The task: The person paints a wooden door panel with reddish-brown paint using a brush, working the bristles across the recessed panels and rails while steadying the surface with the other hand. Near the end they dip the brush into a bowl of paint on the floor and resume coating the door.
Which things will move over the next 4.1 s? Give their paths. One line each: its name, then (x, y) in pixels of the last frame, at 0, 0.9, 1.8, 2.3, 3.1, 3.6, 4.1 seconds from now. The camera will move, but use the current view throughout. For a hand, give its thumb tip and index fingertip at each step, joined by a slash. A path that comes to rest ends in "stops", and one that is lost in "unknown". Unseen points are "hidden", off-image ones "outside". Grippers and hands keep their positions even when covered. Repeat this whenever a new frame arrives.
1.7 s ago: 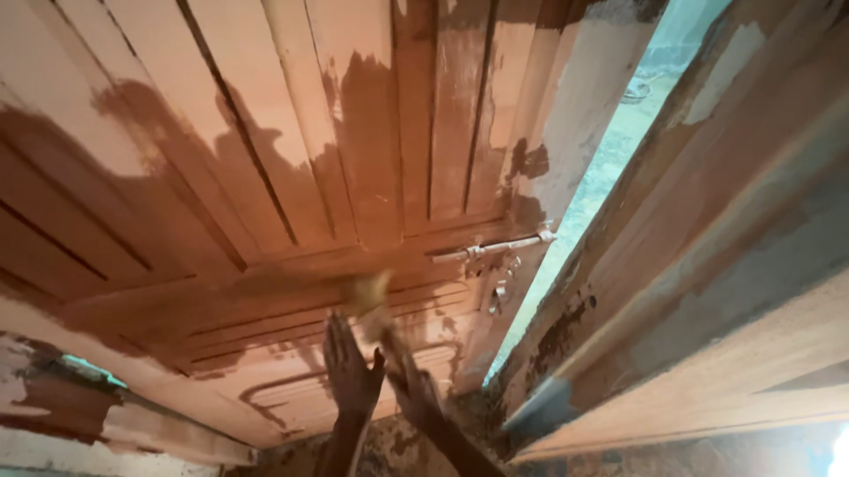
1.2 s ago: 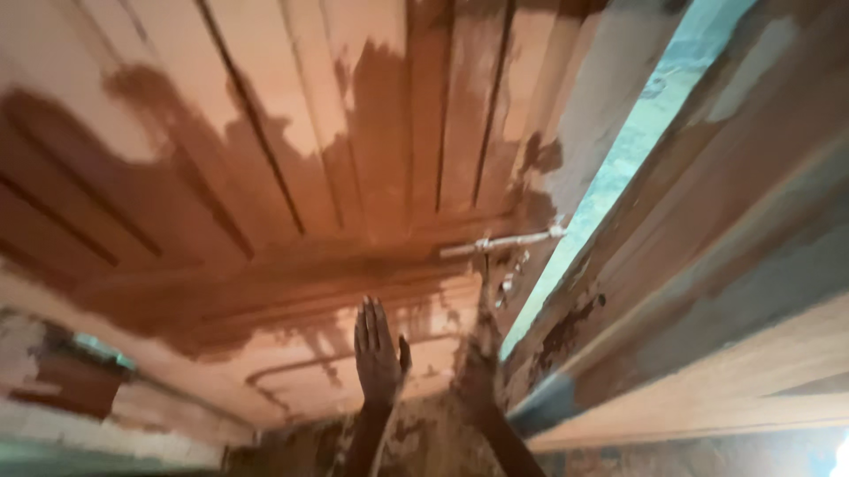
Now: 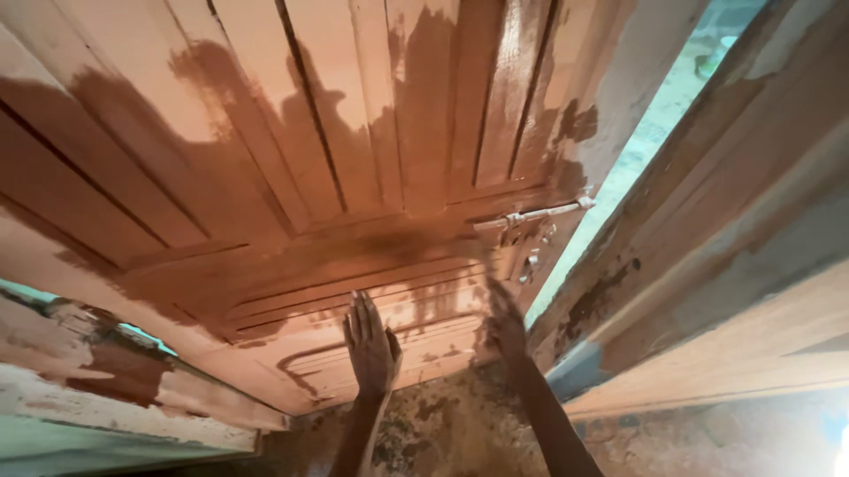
wide wooden-handled paintbrush: (490, 276) (485, 267) (449, 214) (426, 293) (419, 260) (406, 262) (352, 171)
left hand: (387, 321)/(364, 291) (323, 335)/(289, 302) (350, 300)/(318, 257) (368, 290)/(326, 246) (371, 277)/(321, 225) (348, 290)/(301, 247) (322, 280)/(279, 237)
right hand: (494, 305)/(497, 278) (487, 313)/(487, 289) (470, 270)/(473, 234) (435, 312)/(437, 292) (440, 296)/(437, 277) (421, 312)/(424, 308) (369, 240)/(375, 209)

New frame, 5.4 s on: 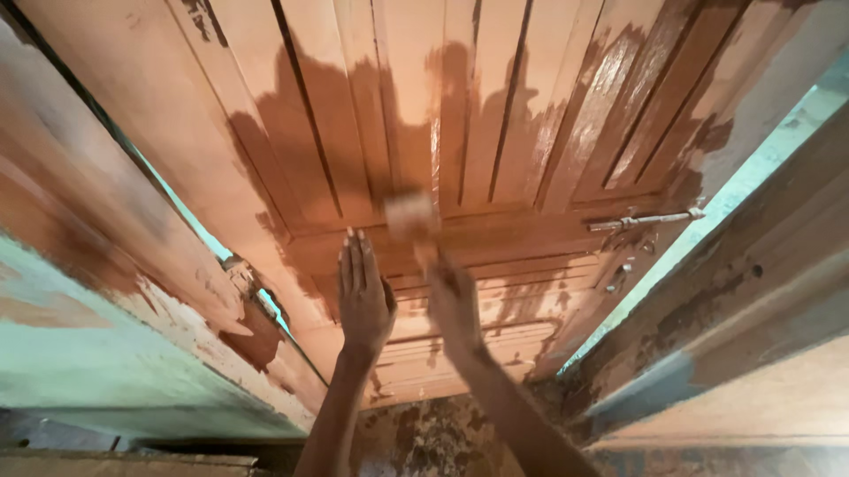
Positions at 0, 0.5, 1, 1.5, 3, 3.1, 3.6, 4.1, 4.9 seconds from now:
wide wooden-handled paintbrush: (417, 228) (428, 234) (496, 162) (463, 142) (452, 156) (441, 159) (454, 217) (485, 120) (466, 252)
left hand: (379, 277)/(361, 236) (383, 262)/(354, 222) (389, 195)/(362, 140) (383, 189)/(343, 135) (386, 173)/(344, 122) (389, 174)/(346, 121) (402, 184)/(360, 131) (414, 186)/(369, 135) (420, 198)/(378, 149)
right hand: (435, 264)/(426, 255) (456, 299)/(459, 270) (544, 192)/(535, 152) (527, 175)/(533, 163) (474, 250)/(464, 193) (468, 256)/(459, 202) (476, 290)/(467, 236) (519, 185)/(493, 119) (475, 292)/(484, 250)

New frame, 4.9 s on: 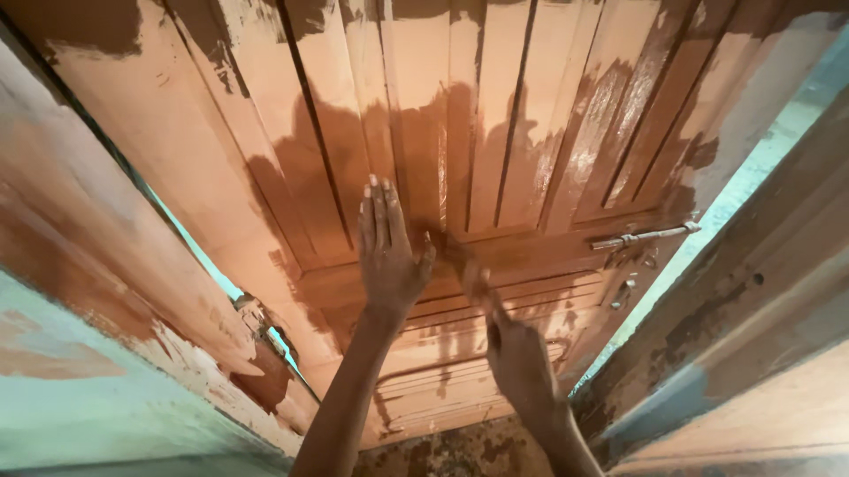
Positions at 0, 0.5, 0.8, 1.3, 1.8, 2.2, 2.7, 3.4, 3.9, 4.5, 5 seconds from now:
wide wooden-handled paintbrush: (474, 278) (508, 125) (467, 283) (511, 111) (476, 283) (508, 159) (476, 235) (515, 123) (365, 310) (653, 263) (544, 269)
left hand: (428, 229)/(385, 184) (425, 220)/(394, 172) (431, 229)/(400, 175) (440, 236)/(408, 184) (435, 250)/(400, 200) (435, 253)/(400, 202) (434, 230)/(420, 183) (432, 231)/(397, 187) (369, 334)/(324, 316) (421, 317)/(370, 301) (405, 340)/(349, 322)
right hand: (485, 318)/(491, 276) (509, 219)/(497, 211) (464, 341)/(480, 293) (517, 186)/(530, 130) (475, 329)/(486, 283) (508, 216)/(511, 194) (472, 291)/(489, 237) (513, 226)/(506, 209) (406, 361)/(404, 335) (633, 324)/(654, 301) (523, 308)/(533, 283)

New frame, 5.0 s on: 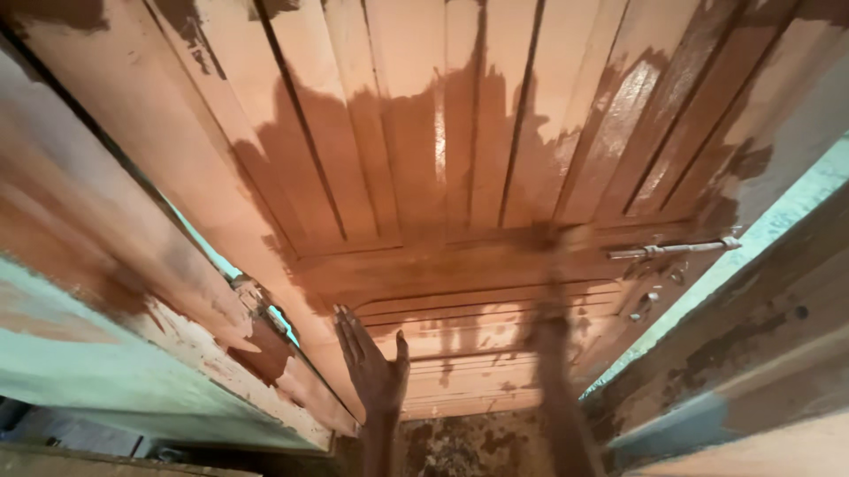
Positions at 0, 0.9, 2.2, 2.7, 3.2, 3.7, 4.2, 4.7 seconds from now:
wide wooden-handled paintbrush: (560, 272) (475, 292) (695, 301) (543, 305) (714, 296) (627, 317) (687, 276) (692, 297)
left hand: (404, 332)/(348, 309) (422, 326)/(367, 302) (564, 342)/(526, 303) (555, 346)/(524, 308) (566, 352)/(530, 308) (594, 326)/(558, 291) (598, 316)/(560, 280) (624, 315)/(582, 274)
right hand: (532, 311)/(547, 285) (474, 352)/(469, 347) (696, 357)/(697, 333) (586, 364)/(580, 350) (701, 335)/(704, 315) (647, 349)/(631, 326) (673, 332)/(694, 298) (686, 342)/(701, 301)

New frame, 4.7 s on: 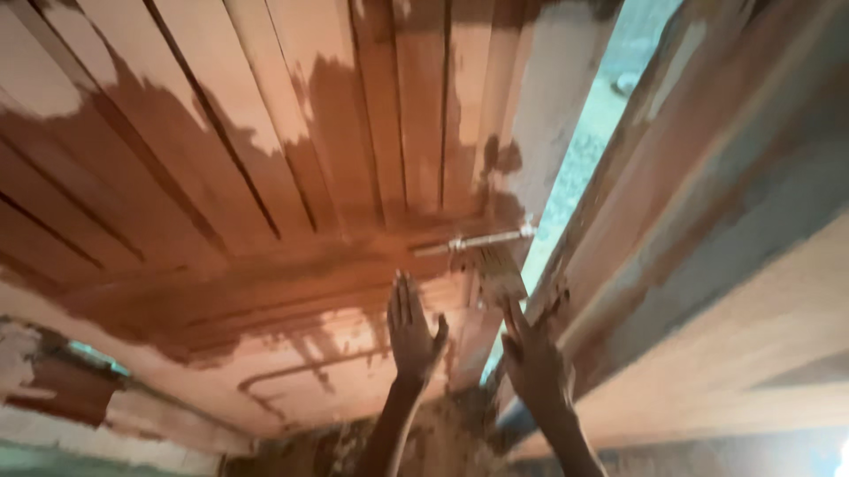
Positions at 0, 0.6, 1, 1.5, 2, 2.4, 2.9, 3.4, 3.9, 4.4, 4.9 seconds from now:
wide wooden-handled paintbrush: (504, 288) (480, 273) (485, 289) (447, 302) (401, 303) (463, 306) (239, 343) (391, 275) (422, 258) (379, 269) (357, 162)
left hand: (445, 311)/(407, 274) (440, 310)/(403, 276) (444, 309)/(410, 273) (430, 311)/(396, 278) (398, 339)/(364, 306) (330, 356)/(292, 327) (250, 366)/(208, 332) (254, 333)/(208, 300) (273, 312)/(224, 275) (322, 293)/(275, 251) (309, 298)/(258, 253)
right hand: (500, 331)/(510, 290) (497, 315)/(486, 323) (508, 322)/(493, 323) (465, 341)/(450, 346) (401, 358)/(399, 327) (464, 334)/(469, 309) (264, 375)/(262, 355) (380, 316)/(378, 309) (432, 305)/(430, 267) (396, 327)/(391, 293) (374, 241)/(374, 191)

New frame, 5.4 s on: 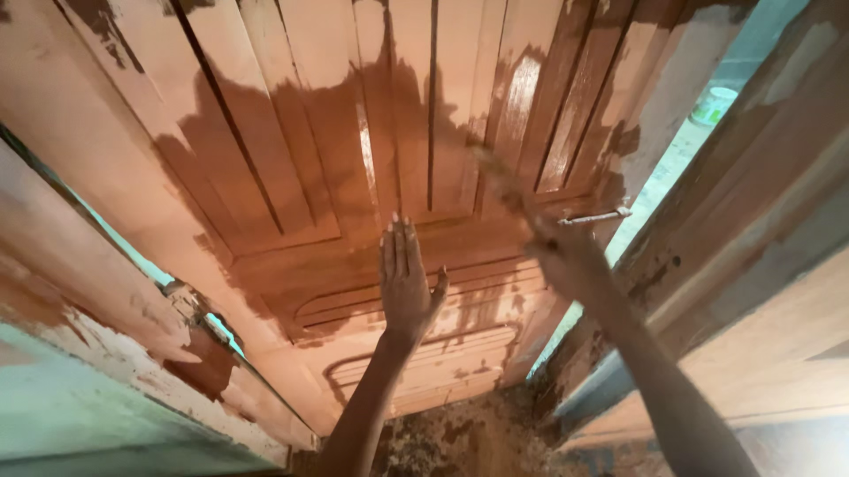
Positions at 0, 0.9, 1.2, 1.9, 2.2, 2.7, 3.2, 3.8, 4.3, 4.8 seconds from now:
wide wooden-handled paintbrush: (501, 182) (514, 150) (543, 103) (543, 127) (559, 70) (502, 254) (551, 63) (484, 175) (488, 163) (498, 164)
left hand: (442, 264)/(406, 223) (444, 262)/(410, 221) (444, 266)/(410, 223) (449, 260)/(413, 218) (449, 263)/(414, 219) (443, 251)/(408, 210) (445, 253)/(408, 211) (451, 238)/(416, 195) (457, 241)/(425, 191) (462, 238)/(431, 179)
right hand: (524, 246)/(520, 208) (543, 183)/(538, 181) (576, 144)/(557, 111) (568, 158)/(549, 123) (590, 138)/(576, 87) (528, 275)/(512, 257) (597, 90)/(559, 63) (509, 227)/(512, 221) (512, 212)/(504, 186) (522, 218)/(524, 202)

